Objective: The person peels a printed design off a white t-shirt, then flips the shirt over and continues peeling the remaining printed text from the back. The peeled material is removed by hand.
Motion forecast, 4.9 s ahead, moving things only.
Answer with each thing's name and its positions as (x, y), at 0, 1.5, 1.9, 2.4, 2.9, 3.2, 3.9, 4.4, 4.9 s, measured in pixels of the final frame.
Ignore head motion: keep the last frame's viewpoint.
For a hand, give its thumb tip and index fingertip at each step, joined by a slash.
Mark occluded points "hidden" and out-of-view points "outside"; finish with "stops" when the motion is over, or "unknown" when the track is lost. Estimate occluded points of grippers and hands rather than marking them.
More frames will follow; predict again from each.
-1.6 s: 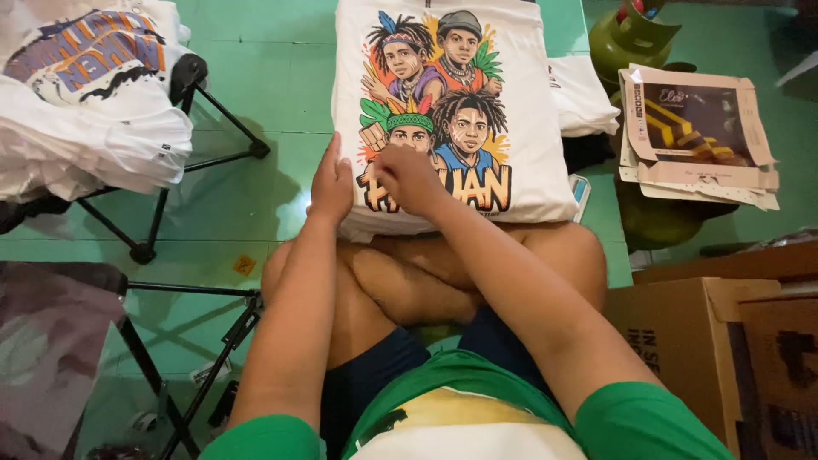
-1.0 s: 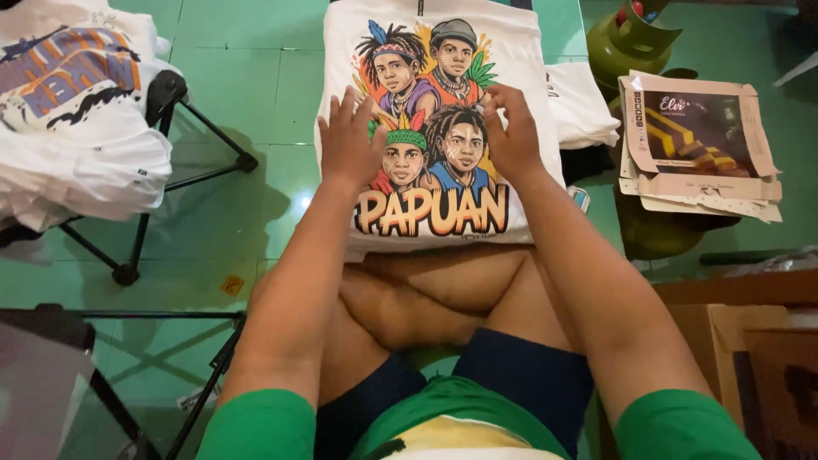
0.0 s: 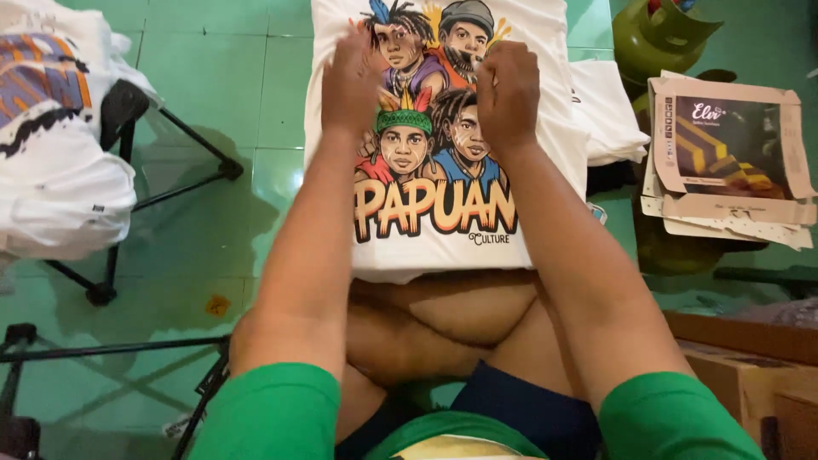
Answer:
left hand: (375, 54)/(372, 34) (475, 247)/(468, 167) (472, 246)/(467, 166) (477, 248)/(464, 167) (476, 250)/(467, 169) (481, 251)/(467, 169) (483, 254)/(464, 172) (479, 252)/(465, 172) (474, 250)/(465, 171)
right hand: (487, 66)/(484, 76) (474, 204)/(479, 203) (456, 209)/(464, 204) (463, 211)/(467, 205) (479, 191)/(477, 193) (469, 209)/(473, 208) (466, 207)/(478, 210) (467, 211)/(469, 212) (456, 210)/(462, 205)

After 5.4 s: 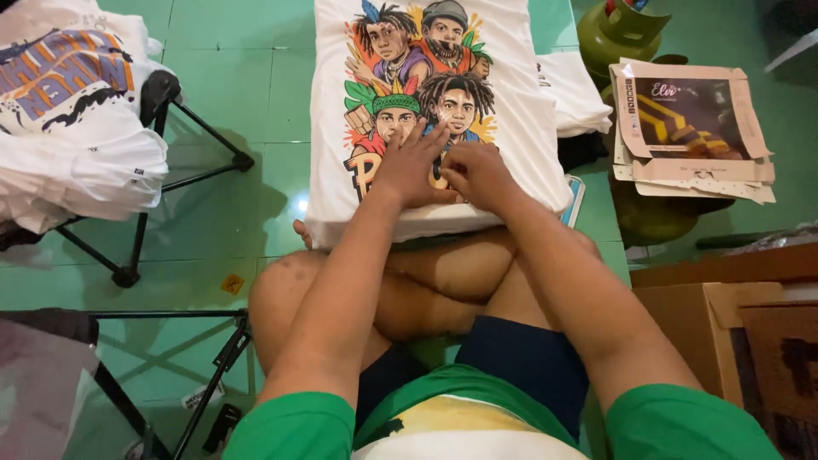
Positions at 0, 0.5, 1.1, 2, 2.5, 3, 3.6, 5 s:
right hand: (442, 173)/(447, 171) (445, 168)/(448, 168) (445, 168)/(444, 156) (448, 159)/(450, 162) (450, 158)/(453, 155) (449, 172)/(449, 174) (471, 136)/(470, 137) (444, 171)/(446, 171)

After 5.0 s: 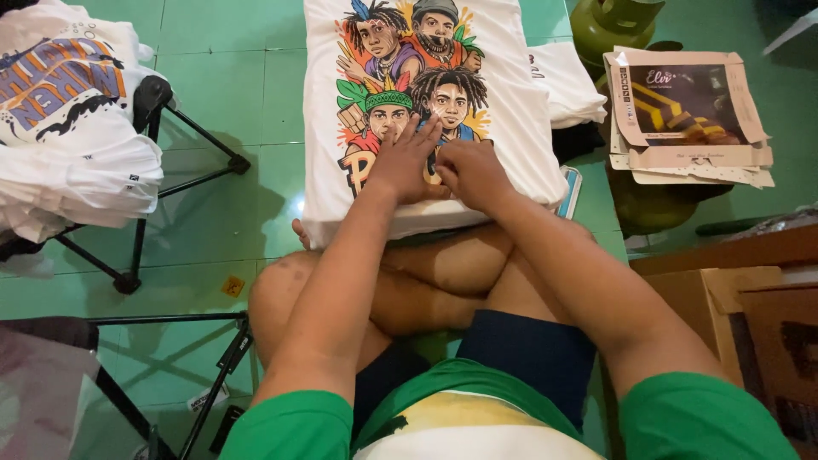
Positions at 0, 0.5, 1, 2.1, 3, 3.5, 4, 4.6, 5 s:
left hand: (455, 193)/(440, 127) (449, 193)/(439, 131) outside/(473, 390) (411, 223)/(400, 227) (339, 184)/(333, 142) (337, 184)/(340, 149) (337, 184)/(342, 146) (342, 184)/(343, 148) (370, 204)/(369, 183)
right hand: (439, 168)/(441, 168) (439, 169)/(443, 166) (435, 169)/(440, 170) (445, 154)/(446, 155) (365, 169)/(364, 166) (377, 151)/(379, 155) (403, 164)/(406, 166) (450, 140)/(454, 142) (538, 130)/(540, 132)

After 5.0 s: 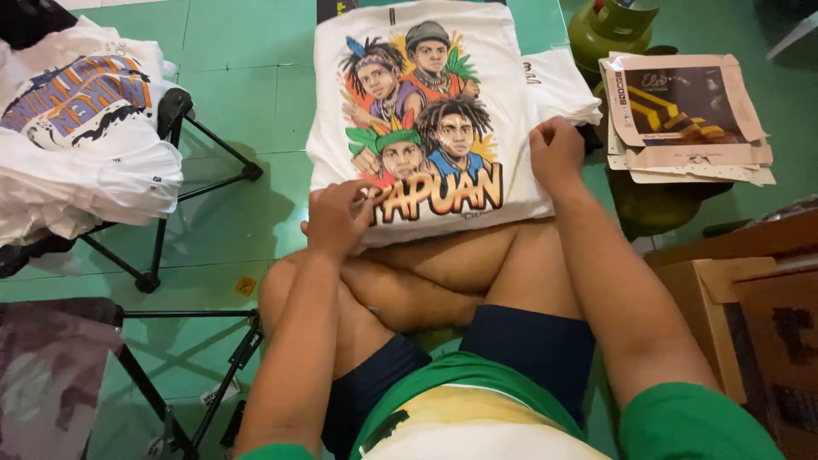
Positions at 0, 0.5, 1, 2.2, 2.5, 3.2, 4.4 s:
white Papuan printed t-shirt: (424, 125) (429, 127) (428, 129) (473, 153) (485, 171) (497, 192) (453, 190)
small white crumpled wad: hidden hidden hidden (518, 181) (520, 213) hidden hidden
left hand: (373, 204)/(372, 185) (401, 178)/(398, 156) (314, 173)/(316, 184) (481, 285)/(482, 263) (438, 231)/(415, 204) (467, 256)/(485, 222) (233, 127)/(232, 118)
right hand: (534, 133)/(536, 135) (523, 144)/(536, 128) (568, 157)/(567, 159) (499, 195)/(509, 172) (509, 229)/(520, 203) (467, 278)/(510, 229) (640, 182)/(688, 161)

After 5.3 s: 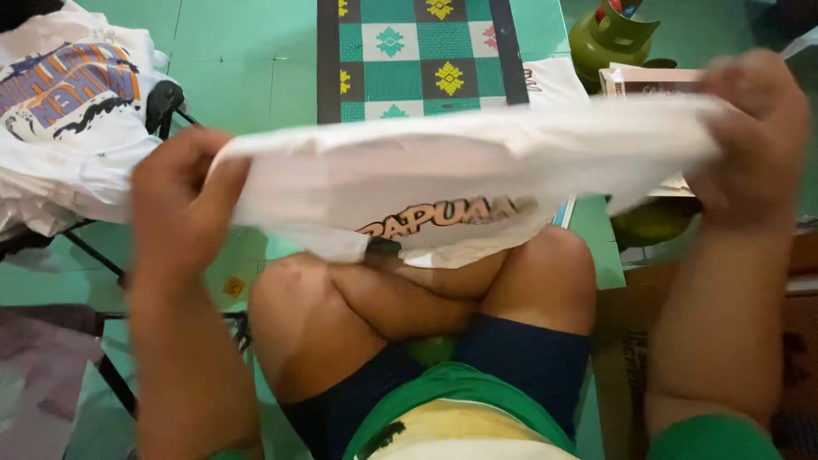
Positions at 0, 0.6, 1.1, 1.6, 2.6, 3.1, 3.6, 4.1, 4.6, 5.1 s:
white Papuan printed t-shirt: (447, 181) (425, 90) (429, 163) (432, 181) (427, 158) (425, 127) (421, 130) stops
left hand: (235, 170)/(238, 177) (146, 41)/(123, 66) (236, 124)/(217, 130) (236, 164)/(230, 170) (316, 38)/(297, 62) (315, 83)/(304, 94) (328, 207)/(313, 197) (284, 197)/(287, 198) (290, 189)/(289, 191) (344, 190)/(341, 172)

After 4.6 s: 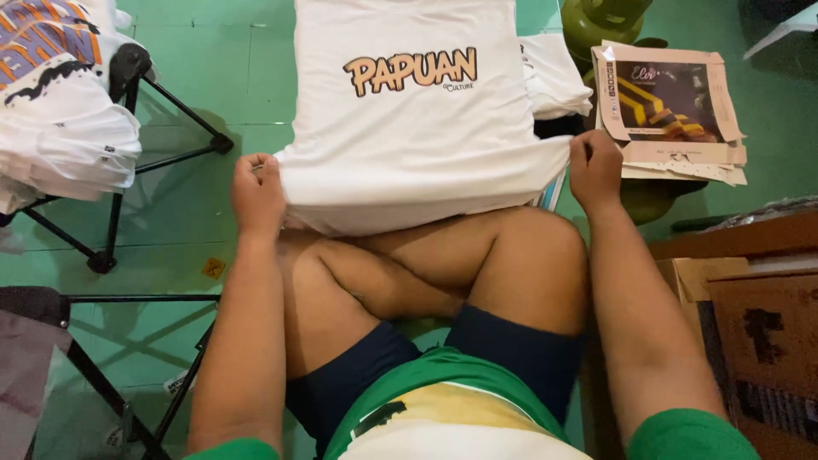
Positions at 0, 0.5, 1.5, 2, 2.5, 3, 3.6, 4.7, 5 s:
small white crumpled wad: hidden (586, 127) (510, 95) (509, 92) (510, 88) (509, 92) (535, 50) (514, 64) (525, 65)
left hand: (274, 164)/(273, 165) (334, 166)/(330, 146) (490, 123)/(495, 67) (491, 124)/(496, 66) (490, 125)/(497, 65) (489, 125)/(497, 60) (489, 122)/(496, 61) (441, 70)/(456, 41) (344, 85)/(334, 57)
right hand: (576, 139)/(577, 146) (584, 134)/(593, 115) (496, 84)/(496, 85) (493, 82)/(493, 85) (495, 79)/(497, 81) (499, 87)/(493, 86) (542, 50)/(539, 56) (521, 69)/(518, 72) (528, 61)/(533, 63)

